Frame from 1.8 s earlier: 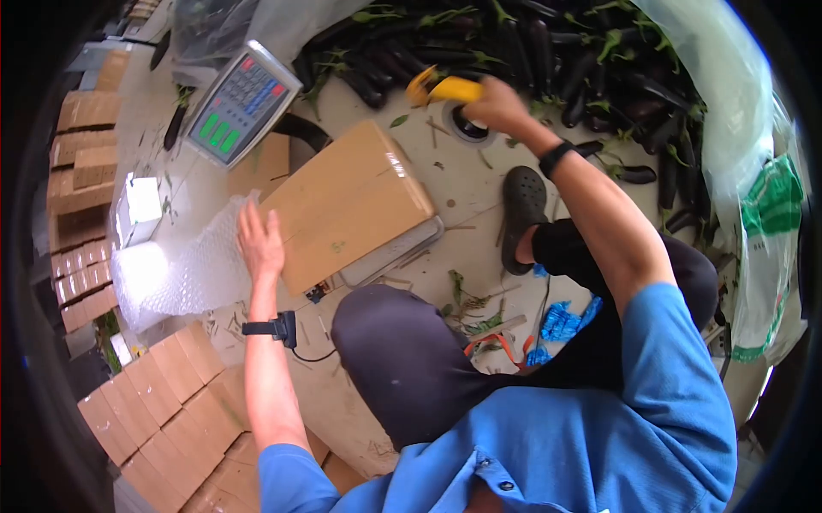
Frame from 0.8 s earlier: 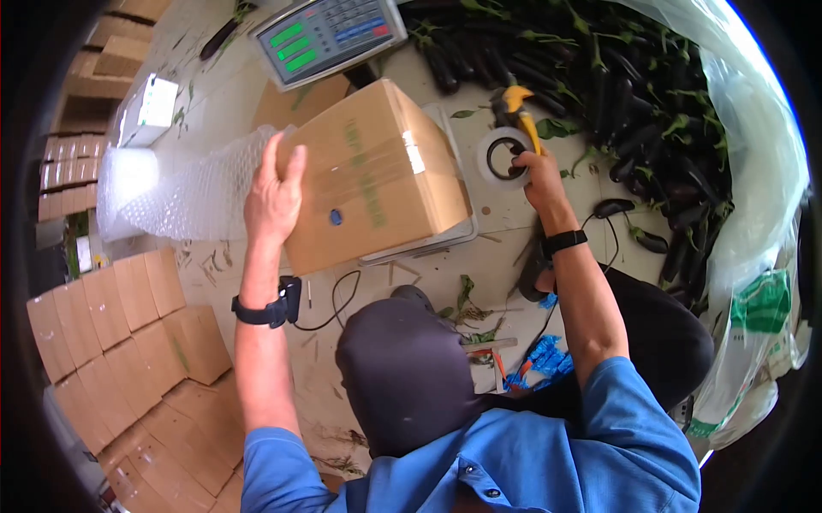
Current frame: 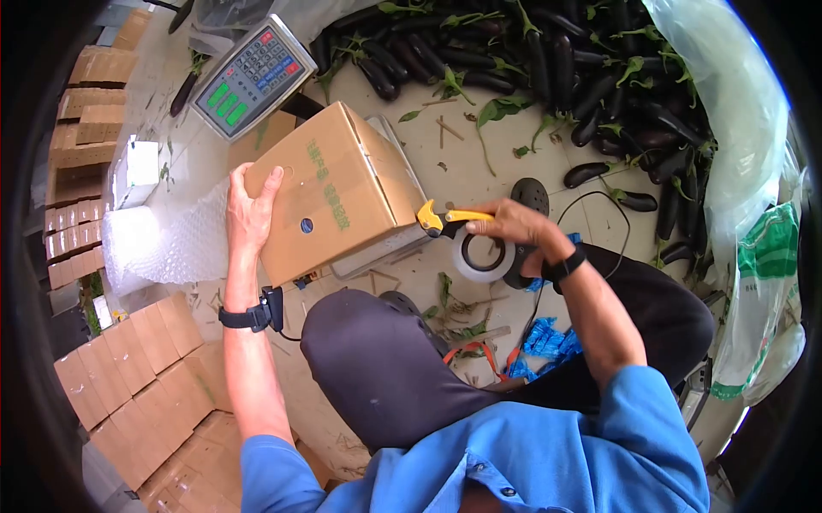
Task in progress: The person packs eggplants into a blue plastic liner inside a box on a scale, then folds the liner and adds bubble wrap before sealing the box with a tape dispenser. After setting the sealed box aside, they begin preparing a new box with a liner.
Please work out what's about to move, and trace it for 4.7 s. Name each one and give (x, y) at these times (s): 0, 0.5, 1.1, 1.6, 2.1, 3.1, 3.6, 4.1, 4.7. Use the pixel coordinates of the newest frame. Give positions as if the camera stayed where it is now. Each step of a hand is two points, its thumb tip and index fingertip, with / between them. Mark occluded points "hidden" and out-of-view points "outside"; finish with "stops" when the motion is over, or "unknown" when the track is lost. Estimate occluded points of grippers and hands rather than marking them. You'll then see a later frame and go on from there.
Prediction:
sealed cardboard box with green print: (331, 192) (306, 187) (304, 191) (315, 197) (314, 176) (320, 175) (324, 166) (303, 202) (329, 260)
yellow tape dispenser: (467, 239) (384, 162) (407, 189) (402, 206) (412, 272) (395, 253) (518, 249) (417, 172) (316, 265)
left hand: (279, 170)/(253, 167) (238, 214)/(262, 243) (258, 238)/(247, 221) (264, 265)/(274, 267) (270, 229)/(245, 209) (266, 241)/(263, 249) (248, 234)/(251, 217) (219, 294)/(220, 265) (287, 336)/(297, 316)
right hand: (462, 224)/(457, 208) (373, 159)/(376, 149) (392, 180)/(395, 172) (395, 194)/(407, 172) (397, 266)/(396, 237) (373, 265)/(373, 239) (465, 246)/(475, 217) (417, 140)/(396, 152) (292, 244)/(305, 255)

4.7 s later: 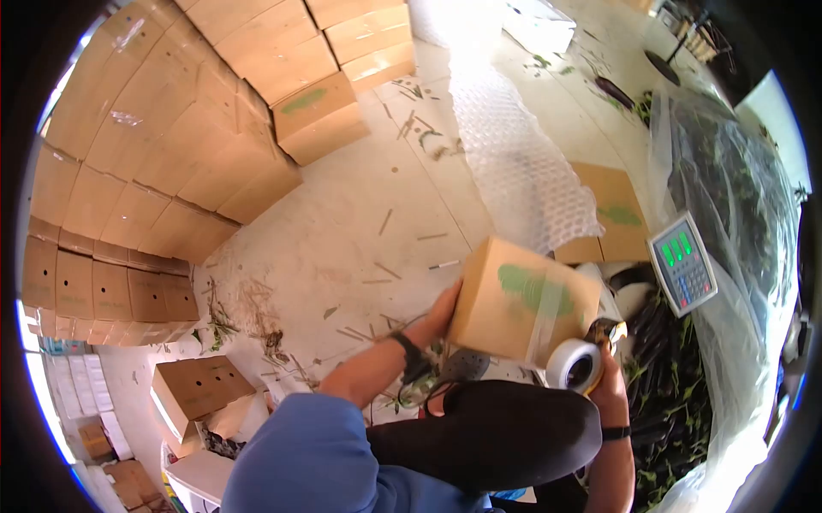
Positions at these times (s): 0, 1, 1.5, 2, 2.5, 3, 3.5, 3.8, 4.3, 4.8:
sealed cardboard box with green print: (524, 308) (301, 87) stops
yellow tape dispenser: (584, 355) (592, 331) (602, 424) (621, 420) (685, 435) (703, 422) (689, 425) (686, 430) (698, 409) (698, 394)
foldable brown cardboard box: (606, 212) (606, 212) (609, 220) (627, 175) (637, 197) (619, 326) (626, 334) (624, 344) (643, 359) (637, 333)
left hand: (461, 278)/(482, 287) (451, 257)/(449, 250) (575, 258)/(565, 257) (565, 172)/(569, 172) (497, 195)/(512, 212) (511, 245)/(529, 259) (611, 252)/(593, 241) (630, 300)/(606, 250) (661, 301)/(649, 282) (655, 315)/(677, 303)
right hand: (607, 342)/(586, 339) (592, 322)/(602, 319) (603, 429)/(617, 417) (619, 429)/(635, 415) (690, 447)/(698, 425) (713, 437)/(717, 413) (701, 431)/(701, 415) (701, 434)/(701, 420) (715, 408)/(708, 395) (696, 398)/(702, 385)

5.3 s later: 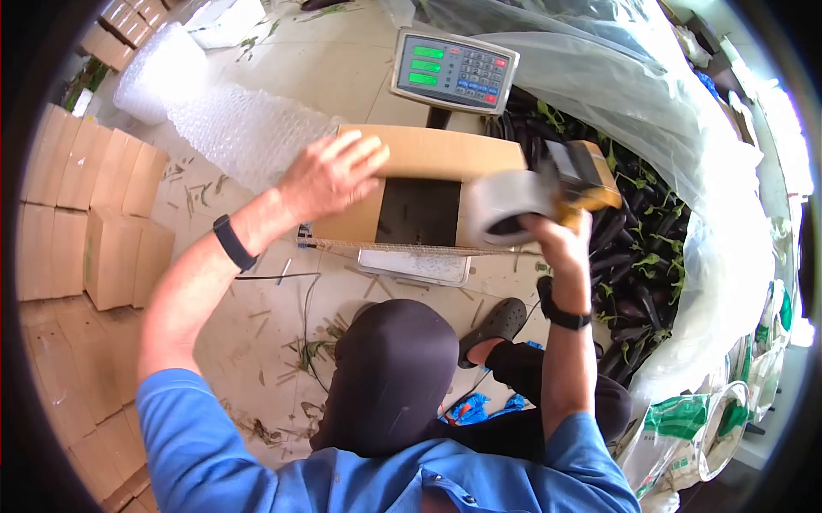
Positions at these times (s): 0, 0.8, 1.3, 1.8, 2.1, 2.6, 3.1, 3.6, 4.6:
yellow tape dispenser: (542, 199) (534, 152) (543, 155) (496, 181) (496, 176) (490, 174) (488, 178) stops
foldable brown cardboard box: (421, 192) (426, 203) (428, 206) (416, 207) (420, 207) (422, 208) (424, 213) (414, 206) (420, 202)
left hand: (372, 180)/(378, 145) (408, 178)/(402, 137) (437, 158)/(412, 133) (436, 165)/(417, 128) (425, 163)/(418, 131) (398, 134)/(414, 169) (364, 125)/(357, 138) (283, 174)/(289, 182) (322, 184)/(336, 157)
right hand: (532, 224)/(543, 182) (531, 163)/(534, 148) (541, 168)/(529, 162) (503, 198)/(524, 155) (498, 204)/(520, 165) (495, 202)/(526, 154) (505, 205)/(528, 166) (505, 211)/(520, 165) (508, 212)/(527, 168)

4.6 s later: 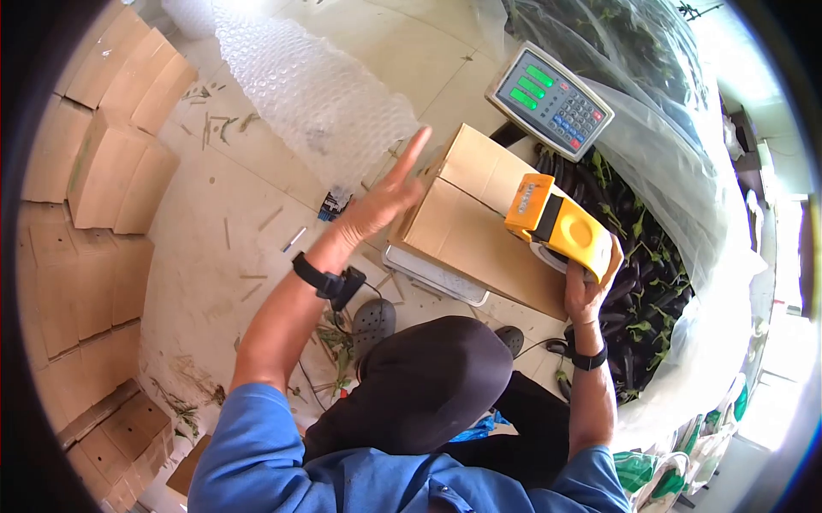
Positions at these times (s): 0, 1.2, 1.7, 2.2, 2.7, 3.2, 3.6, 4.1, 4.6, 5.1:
yellow tape dispenser: (556, 226) (562, 268) (551, 263) (524, 300) stops
foldable brown cardboard box: (485, 221) (551, 244) (560, 266) (506, 225) (468, 208) (485, 214) (493, 223) stops
blue plastic liner bag: hidden hidden hidden hidden hidden hidden (536, 416) (508, 407) (661, 396) (734, 286)
left hand: (420, 176)/(428, 146) (578, 312)/(606, 265) (579, 291)/(599, 261) (516, 174)/(528, 135) (419, 184)/(424, 195) (380, 218)/(376, 232) (357, 148)/(353, 135) (539, 285)/(533, 258) (615, 389)/(651, 343) (581, 195)/(566, 195)
right hand: (576, 264)/(607, 232) (567, 291)/(590, 266) (537, 271)/(539, 262) (541, 287)/(546, 276) (543, 239)/(528, 226) (537, 280)/(529, 295) (543, 404)/(540, 404) (509, 395)/(518, 397) (668, 391)/(666, 378) (776, 350)/(781, 338)

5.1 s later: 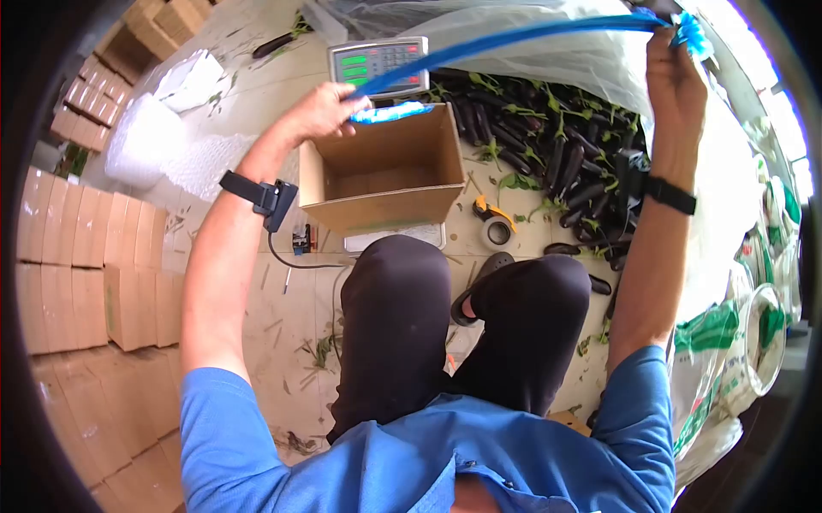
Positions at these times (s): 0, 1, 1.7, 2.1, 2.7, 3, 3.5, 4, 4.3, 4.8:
blue plastic liner bag: (514, 36) (365, 131) (355, 146) (334, 135) (376, 125) (379, 146) (367, 173) (391, 179) (397, 183) (386, 176)
left hand: (370, 107)/(368, 115) (340, 128)/(344, 129) (328, 131)/(329, 136) (220, 147)/(229, 136) (291, 136)/(296, 127) (294, 182)/(298, 182) (275, 210)/(281, 211) (306, 198)/(309, 192) (324, 189)/(328, 185) (310, 150)/(319, 146)
right hand: (688, 47)/(675, 30) (393, 115)/(385, 111) (405, 96)/(395, 99) (462, 105)/(450, 99) (472, 104)/(464, 99) (477, 139)/(471, 138) (499, 170)/(492, 168) (470, 170)/(462, 171) (477, 161)/(469, 165) (456, 124)/(448, 116)

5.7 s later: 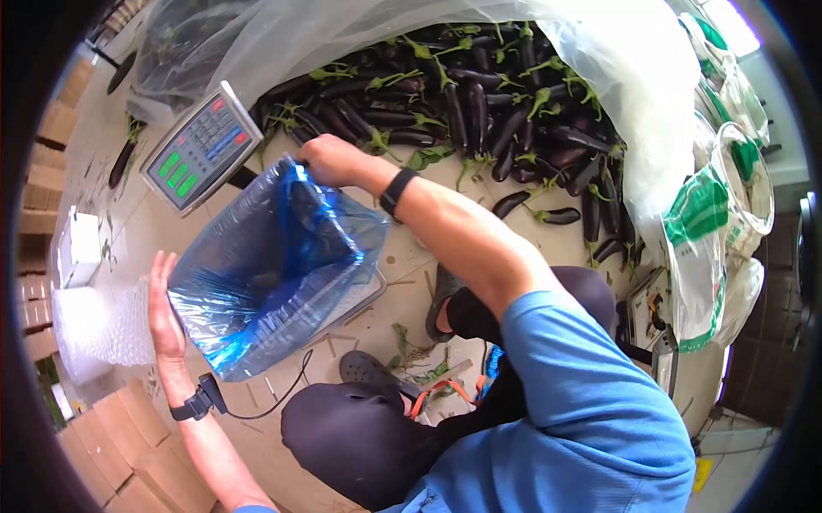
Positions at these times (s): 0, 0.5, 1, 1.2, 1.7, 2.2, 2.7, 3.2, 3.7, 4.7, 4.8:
blue plastic liner bag: (276, 267) (279, 265) (264, 282) (262, 278) (280, 267) stops
handful of dark purple eggplants: (473, 118) (473, 118) (473, 118) (473, 118) (473, 118) (475, 103) (461, 125) (450, 145) (228, 273) (286, 280) (289, 275)
left hand: (158, 281)/(161, 256) (190, 282)/(183, 259) (205, 292)/(212, 273) (267, 308)/(274, 291) (230, 306)/(239, 279) (197, 323)/(188, 306) (205, 317)/(197, 302) (211, 316)/(207, 305) (182, 326)/(186, 299) (200, 318)/(194, 299) (202, 315)/(197, 296)
right hand: (308, 172)/(302, 168) (305, 136)/(303, 133) (309, 184)/(296, 185) (292, 285)/(288, 279) (312, 168)/(303, 140) (474, 125)/(487, 124) (476, 121)/(466, 120) (494, 149)/(476, 130) (282, 252)/(264, 243) (293, 280)/(288, 277) (292, 274)/(285, 270)

